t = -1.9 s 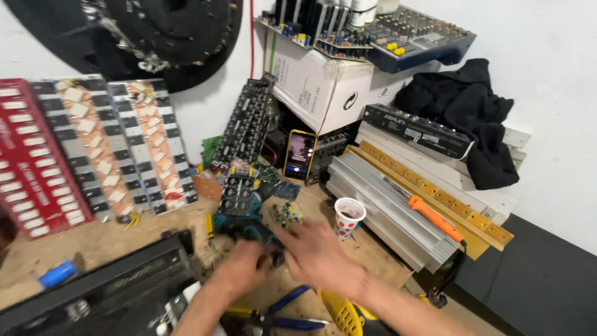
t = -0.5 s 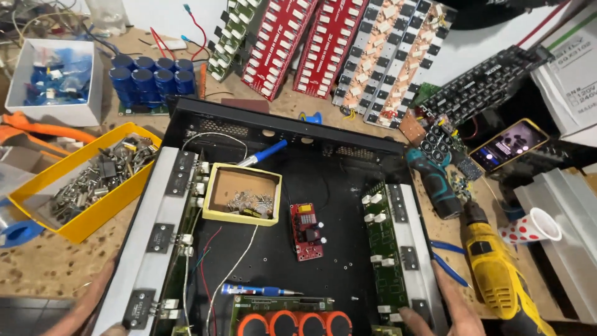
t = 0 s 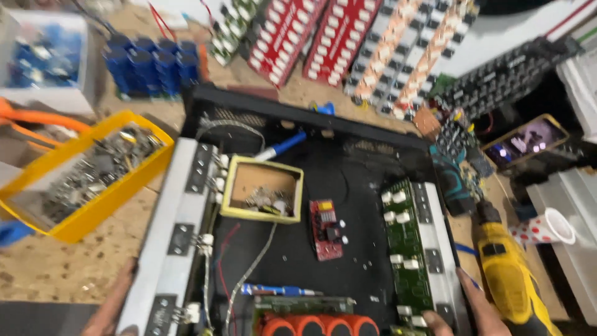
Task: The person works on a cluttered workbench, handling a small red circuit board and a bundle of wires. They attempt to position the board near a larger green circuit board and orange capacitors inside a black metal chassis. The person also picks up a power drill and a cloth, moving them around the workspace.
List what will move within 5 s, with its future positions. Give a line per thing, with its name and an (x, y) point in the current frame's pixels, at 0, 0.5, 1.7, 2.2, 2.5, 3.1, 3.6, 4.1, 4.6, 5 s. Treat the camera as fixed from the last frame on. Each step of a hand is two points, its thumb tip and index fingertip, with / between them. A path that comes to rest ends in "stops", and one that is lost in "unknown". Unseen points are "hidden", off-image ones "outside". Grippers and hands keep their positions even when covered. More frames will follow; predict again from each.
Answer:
right hand: (426, 311)/(459, 269) (426, 318)/(442, 270) (347, 260)/(335, 197) (387, 306)/(384, 302) (375, 307)/(379, 307) (360, 260)/(366, 250) (384, 293)/(391, 297) (389, 315)/(393, 312) (434, 283)/(424, 277) (483, 327)/(476, 307)

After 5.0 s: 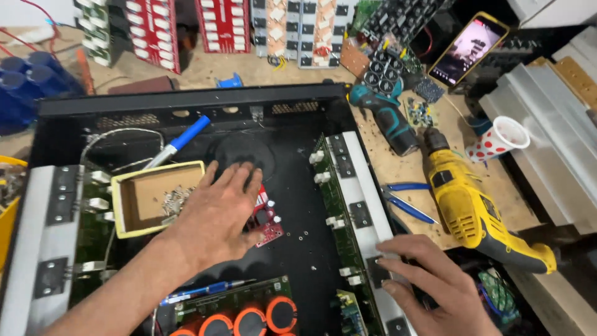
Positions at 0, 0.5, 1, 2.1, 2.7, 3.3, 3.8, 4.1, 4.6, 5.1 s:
small red circuit board: (260, 217) (259, 220) (273, 233) (232, 203) stops
left hand: (262, 239)/(259, 171) (263, 250)/(267, 191) (275, 252)/(276, 190) (231, 223)/(230, 163) (239, 223)/(228, 183) (241, 224)/(227, 188) (240, 225)/(228, 187) (241, 226)/(230, 184) stops
right hand: (386, 280)/(376, 261) (378, 286)/(374, 259) (377, 285)/(373, 259) (314, 227)/(317, 239) (318, 274)/(326, 276) (322, 268)/(331, 273) (324, 267)/(331, 278) (326, 269)/(332, 278) (327, 274)/(329, 272) (334, 271)/(328, 272)

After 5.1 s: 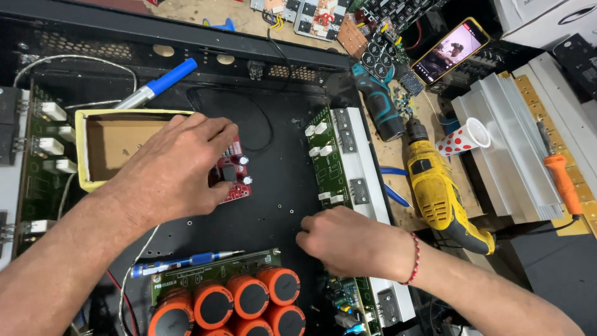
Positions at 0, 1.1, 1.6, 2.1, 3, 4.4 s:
right hand: (329, 246)/(323, 247) (334, 251)/(338, 249) (334, 244)/(325, 245) (325, 254)/(330, 250) (321, 242)/(316, 242) (323, 247)/(321, 245)

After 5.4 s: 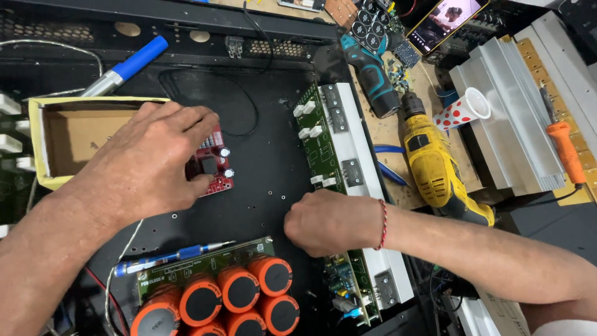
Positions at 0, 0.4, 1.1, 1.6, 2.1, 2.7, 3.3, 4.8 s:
left hand: (213, 185)/(214, 124) (218, 187)/(212, 129) (214, 185)/(212, 130) (220, 186)/(207, 144) (212, 183)/(199, 153) (210, 187)/(196, 158) stops
right hand: (311, 237)/(315, 236) (314, 233)/(314, 234) (308, 225)/(315, 236) (304, 228)/(312, 234) (326, 237)/(316, 231) (311, 225)/(311, 230) (309, 226)/(309, 234) (317, 226)/(317, 234)

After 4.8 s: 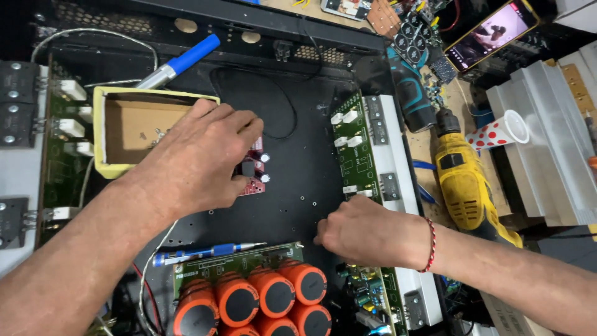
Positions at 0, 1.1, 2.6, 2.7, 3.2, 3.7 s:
right hand: (347, 235)/(346, 243) (338, 242)/(342, 241) (329, 207)/(326, 212) (328, 209)/(327, 213) (344, 296)/(355, 293) (344, 312)/(346, 304)

